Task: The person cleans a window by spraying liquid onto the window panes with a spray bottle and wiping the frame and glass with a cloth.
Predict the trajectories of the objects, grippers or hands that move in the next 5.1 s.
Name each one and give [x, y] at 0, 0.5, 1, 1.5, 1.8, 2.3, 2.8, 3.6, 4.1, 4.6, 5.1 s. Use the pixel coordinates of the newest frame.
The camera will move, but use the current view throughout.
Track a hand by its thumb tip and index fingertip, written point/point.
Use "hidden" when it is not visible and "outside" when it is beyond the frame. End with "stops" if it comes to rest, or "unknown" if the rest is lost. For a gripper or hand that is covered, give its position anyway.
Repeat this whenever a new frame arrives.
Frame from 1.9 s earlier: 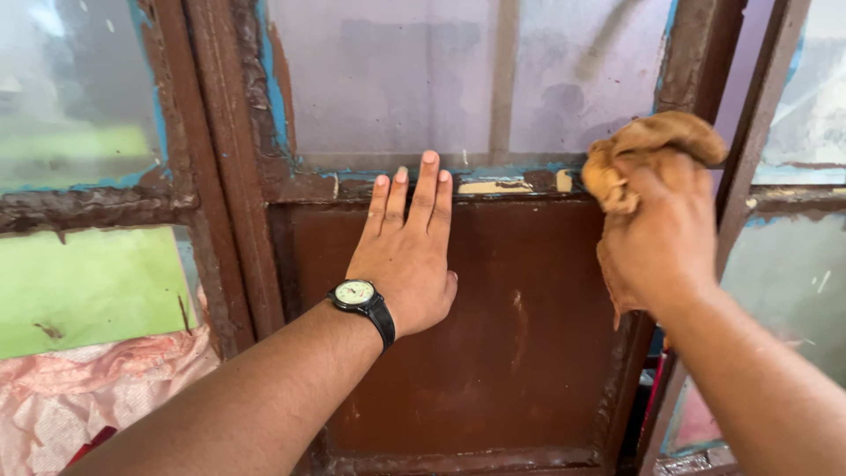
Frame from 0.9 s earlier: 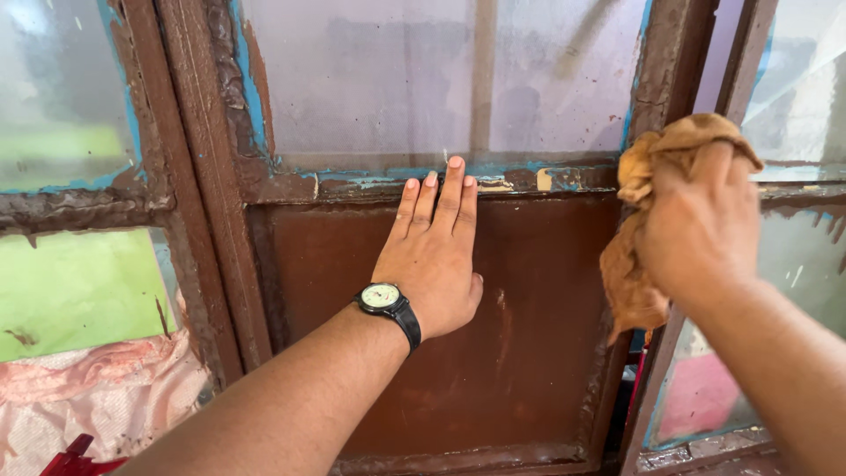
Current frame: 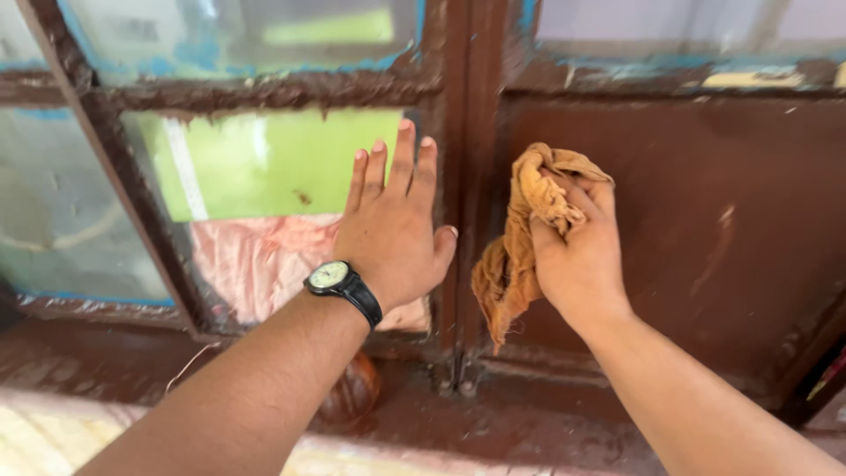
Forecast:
orange-brown cloth: [535, 218] [438, 268] [406, 329] [403, 338] [402, 334] [425, 307] [506, 202] outside outside outside outside
spray bottle with red nozzle: [350, 386] [350, 386] [350, 386] [328, 359] [338, 346] [307, 319] [341, 233] [548, 30] outside outside outside
left hand: [444, 233]/[423, 142] [358, 280]/[327, 212] [356, 336]/[327, 276] [351, 341]/[345, 325] [366, 332]/[357, 321] [357, 277]/[347, 275] [406, 162]/[369, 146] outside outside outside outside
right hand: [535, 216]/[537, 178] [440, 271]/[443, 238] [407, 329]/[407, 297] [400, 340]/[405, 309] [396, 333]/[400, 308] [424, 301]/[430, 278] [512, 193]/[520, 162] outside outside outside outside

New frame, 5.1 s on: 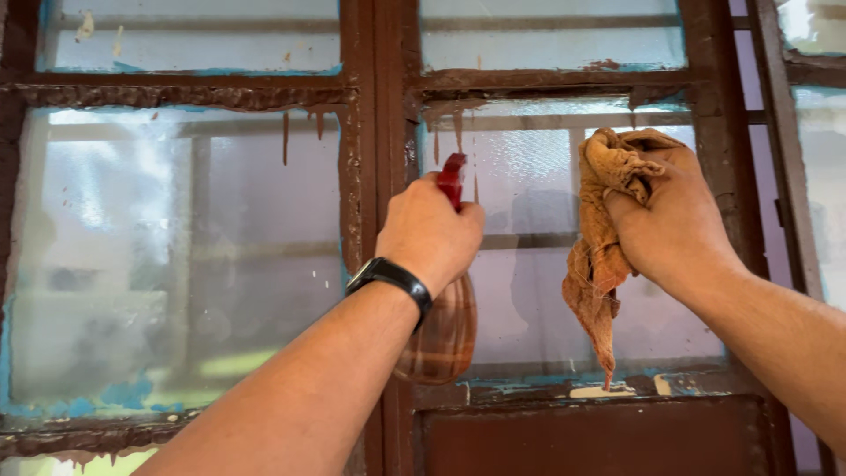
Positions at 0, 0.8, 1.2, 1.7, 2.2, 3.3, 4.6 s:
orange-brown cloth: [604, 225] [836, 229] [831, 219] [644, 231] [532, 226] [664, 218] [777, 237]
spray bottle with red nozzle: [442, 288] [665, 293] [672, 286] [466, 278] [356, 281] [487, 304] [641, 322]
left hand: [469, 210]/[453, 204] [721, 211]/[688, 208] [722, 209]/[693, 204] [483, 199]/[465, 199] [369, 190]/[351, 190] [508, 225]/[486, 226] [667, 247]/[639, 240]
right hand: [615, 194]/[627, 162] outside outside [657, 205]/[670, 181] [541, 201]/[554, 175] [678, 191]/[686, 174] [794, 206]/[810, 161]

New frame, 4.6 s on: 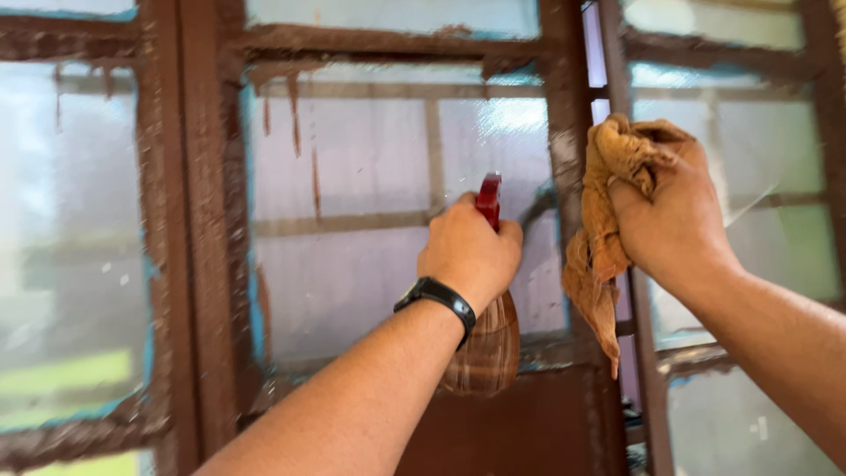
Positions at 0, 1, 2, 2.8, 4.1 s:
orange-brown cloth: [608, 212] [370, 425] outside outside [200, 451]
spray bottle with red nozzle: [485, 301] outside outside outside hidden
left hand: [507, 224]/[488, 218] [211, 475]/[204, 450] outside outside outside/[78, 421]
right hand: [620, 181]/[635, 136] [376, 397]/[387, 358] outside outside [216, 444]/[226, 380]

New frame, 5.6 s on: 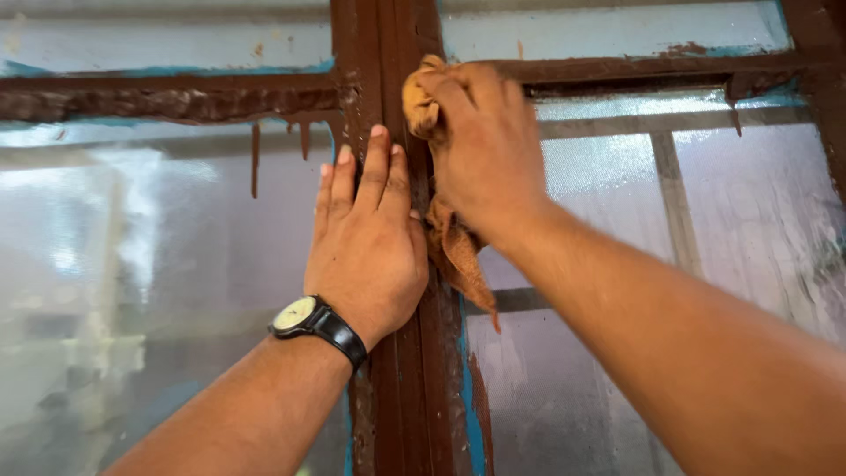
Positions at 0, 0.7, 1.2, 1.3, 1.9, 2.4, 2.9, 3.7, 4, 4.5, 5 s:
orange-brown cloth: [434, 152] [441, 107] [437, 116] [442, 128] [453, 69] [423, 82] [420, 85] [536, 60] [563, 90] [673, 37] [717, 57]
left hand: [408, 216]/[393, 148] [412, 219]/[397, 149] [419, 225]/[399, 126] [420, 224]/[397, 129] [408, 196]/[396, 103] [413, 182]/[396, 94] [414, 176]/[398, 94] [419, 189]/[436, 98] [437, 167]/[446, 85] [494, 171]/[481, 87] [555, 155]/[551, 69]
right hand: [460, 136]/[436, 82] [449, 92]/[432, 40] [473, 146]/[438, 79] [472, 139]/[438, 84] [461, 129]/[440, 59] [469, 119]/[436, 55] [462, 128]/[424, 68] [551, 118]/[529, 52] [590, 140]/[571, 76] [664, 110]/[650, 72] [753, 123]/[724, 61]

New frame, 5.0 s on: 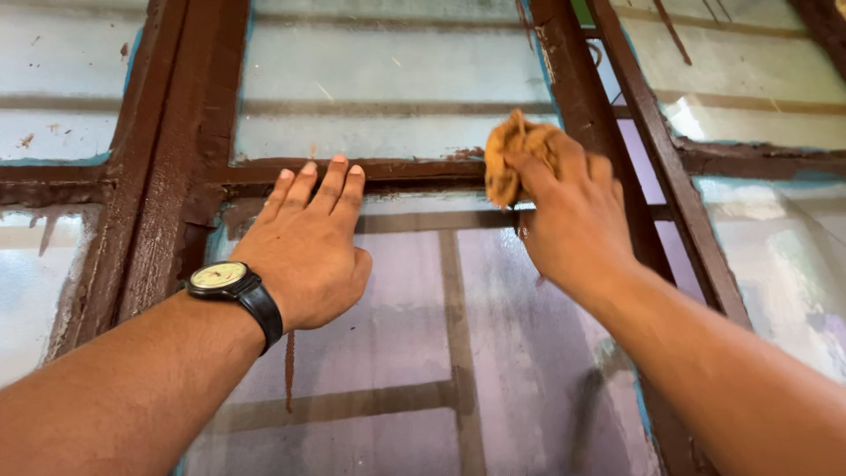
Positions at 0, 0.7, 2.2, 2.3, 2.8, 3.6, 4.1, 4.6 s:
orange-brown cloth: [516, 159] [549, 148] [588, 175] [588, 177] [605, 237] [619, 310] [664, 376] [665, 430]
left hand: [353, 248]/[353, 165] [394, 236]/[374, 160] [422, 244]/[406, 167] [421, 246]/[403, 168] [423, 291]/[411, 213] [433, 402]/[421, 301] [411, 451]/[409, 338] outside/[403, 362]
right hand: [555, 219]/[523, 163] [591, 198]/[559, 146] [614, 219]/[593, 174] [619, 223]/[599, 190] [640, 292]/[607, 237] [646, 377]/[619, 315] [684, 445]/[666, 352] outside/[661, 419]

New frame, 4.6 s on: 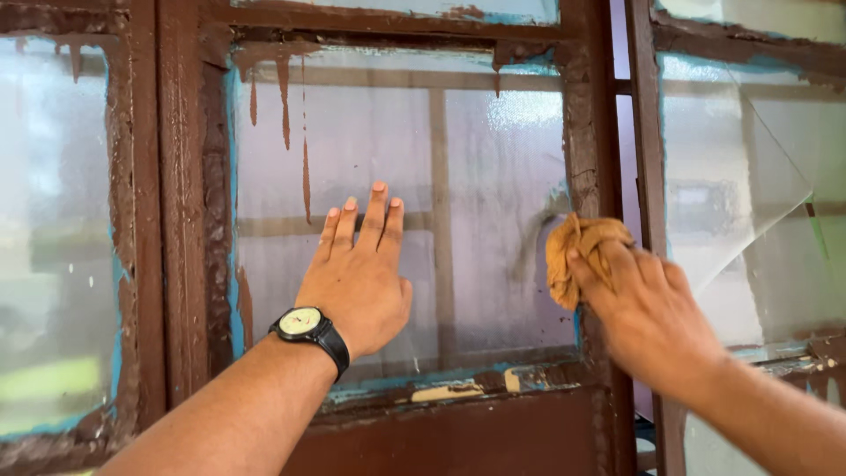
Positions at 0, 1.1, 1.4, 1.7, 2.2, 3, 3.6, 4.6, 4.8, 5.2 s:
orange-brown cloth: [579, 255] [567, 307] [562, 316] [525, 322] [419, 346] [320, 337] [264, 396] [309, 197] [283, 244] [276, 201]
left hand: [399, 279]/[394, 198] [375, 350]/[372, 267] [341, 380]/[347, 293] [321, 393]/[325, 307] [278, 402]/[285, 317] [199, 401]/[210, 303] [168, 400]/[186, 299] [179, 272]/[181, 186] [170, 248]/[179, 167] [182, 209]/[181, 128]
right hand: [609, 305]/[578, 247] [609, 342]/[564, 296] [584, 367]/[553, 318] [536, 377]/[514, 325] [451, 392]/[410, 340] [348, 369]/[302, 337] [283, 396]/[250, 352] [292, 239]/[258, 198] [271, 276]/[221, 245] [274, 228]/[222, 192]

